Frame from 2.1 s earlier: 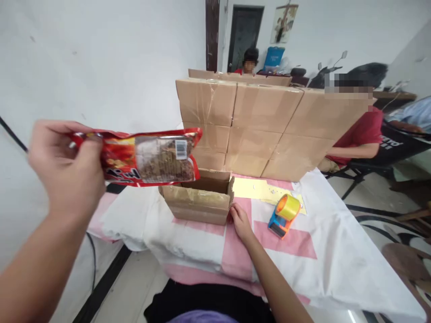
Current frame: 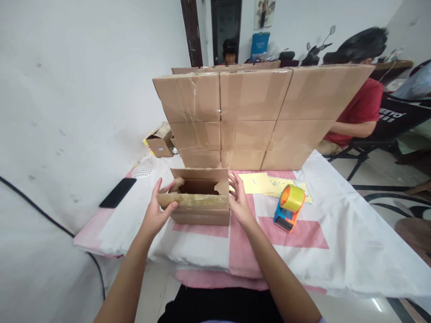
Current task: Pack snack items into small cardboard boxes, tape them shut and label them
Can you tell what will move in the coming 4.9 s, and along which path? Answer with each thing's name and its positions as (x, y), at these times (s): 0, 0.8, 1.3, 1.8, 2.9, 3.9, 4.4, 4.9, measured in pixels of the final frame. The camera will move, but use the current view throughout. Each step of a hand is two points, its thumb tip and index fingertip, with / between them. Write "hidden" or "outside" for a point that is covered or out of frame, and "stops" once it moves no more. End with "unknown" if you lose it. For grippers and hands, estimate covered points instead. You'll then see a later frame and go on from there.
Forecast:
small cardboard box with yellowish taped top: (197, 198) (200, 201) (201, 205) (198, 215) (198, 215) (193, 222) (179, 242) (195, 211)
orange and blue tape dispenser with yellow roll: (289, 207) (289, 207) (289, 212) (276, 242) outside (295, 218) stops
left hand: (175, 199)/(159, 178) (199, 212)/(198, 192) (198, 217)/(206, 206) (263, 249)/(260, 248) (215, 265)/(218, 263) (205, 247)/(208, 235) (165, 235)/(159, 221) (174, 218)/(177, 203)
right hand: (224, 194)/(231, 172) (296, 198)/(308, 190) (293, 206)/(292, 207) (292, 242)/(277, 241) outside (222, 243)/(222, 238) (194, 222)/(201, 224) (176, 189)/(181, 185)

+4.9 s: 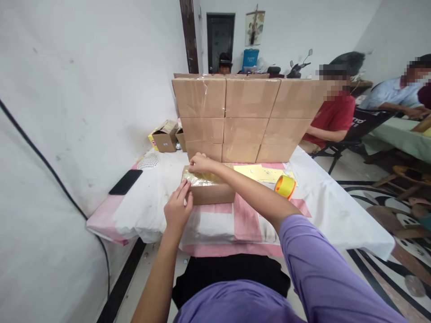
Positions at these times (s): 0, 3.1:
left hand: (190, 192)/(191, 181) (201, 196)/(186, 186)
right hand: (189, 171)/(192, 169) (276, 163)/(274, 164)

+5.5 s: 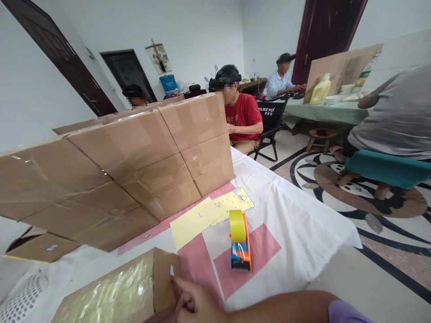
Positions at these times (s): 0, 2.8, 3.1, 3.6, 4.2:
small cardboard box with yellowish taped top: (118, 294) (118, 299) (121, 307) stops
right hand: outside/(168, 278) (176, 270)/(181, 233) (173, 317)/(167, 248) (192, 246)/(183, 241) (181, 269)/(179, 273)

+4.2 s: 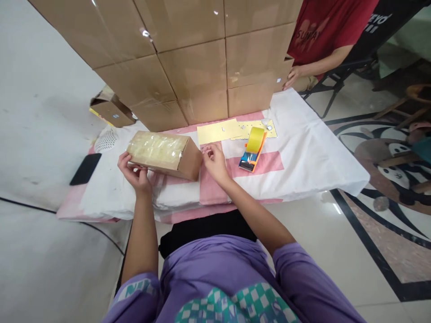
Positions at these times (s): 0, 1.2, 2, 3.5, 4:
small cardboard box with yellowish taped top: (165, 154) (164, 154) (162, 153) (151, 145) (314, 71)
left hand: (147, 168)/(131, 157) (149, 168)/(132, 157) (150, 166)/(134, 157) (153, 174)/(128, 163) (172, 167)/(172, 167)
right hand: (204, 151)/(202, 152) (197, 172)/(191, 171) (199, 172)/(201, 174) (182, 159)/(190, 116) (298, 103)/(350, 82)

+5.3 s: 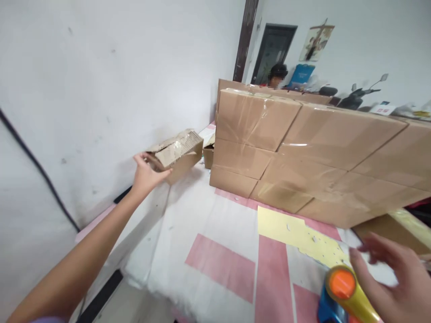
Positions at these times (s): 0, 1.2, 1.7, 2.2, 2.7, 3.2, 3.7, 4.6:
small cardboard box with torn flaps: (176, 154) (217, 240) (220, 229) (219, 237) (219, 230) (218, 223) (218, 223) (220, 248)
yellow snack carton: (181, 151) (181, 151) (181, 151) (185, 144) (197, 156) (226, 226) (223, 225) (234, 253)
left hand: (173, 169)/(151, 152) (187, 253)/(181, 251) (177, 184)/(170, 169) (184, 144)/(179, 141) (160, 169)/(146, 157) (199, 223)/(211, 209) (207, 229)/(207, 215) (209, 242)/(225, 228)
right hand: (350, 250)/(356, 234) (242, 204)/(245, 201) (259, 229)/(257, 230) (252, 234)/(250, 235) (254, 235)/(252, 233) (255, 235)/(253, 234) (261, 240)/(257, 227) (253, 286)/(255, 266)

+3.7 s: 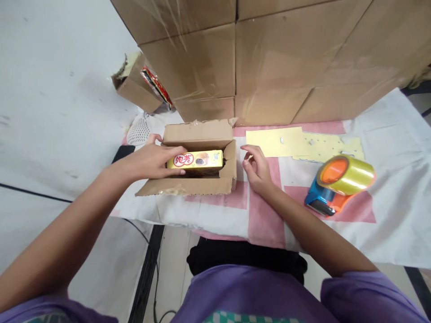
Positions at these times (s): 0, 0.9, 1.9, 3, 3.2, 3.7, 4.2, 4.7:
small cardboard box with torn flaps: (192, 161) (198, 182) (204, 198) (212, 204) (211, 197) stops
yellow snack carton: (195, 161) (204, 179) (202, 198) (208, 197) (209, 197) (210, 194) (210, 192) (213, 188)
left hand: (185, 170)/(185, 158) (185, 180)/(201, 163) (158, 190)/(168, 180) unknown
right hand: (244, 161)/(239, 151) (230, 201)/(236, 185) (253, 232)/(239, 214) (272, 226)/(262, 208) (274, 227)/(262, 207) (272, 226)/(261, 208) (274, 224)/(268, 207) (275, 220)/(270, 207)

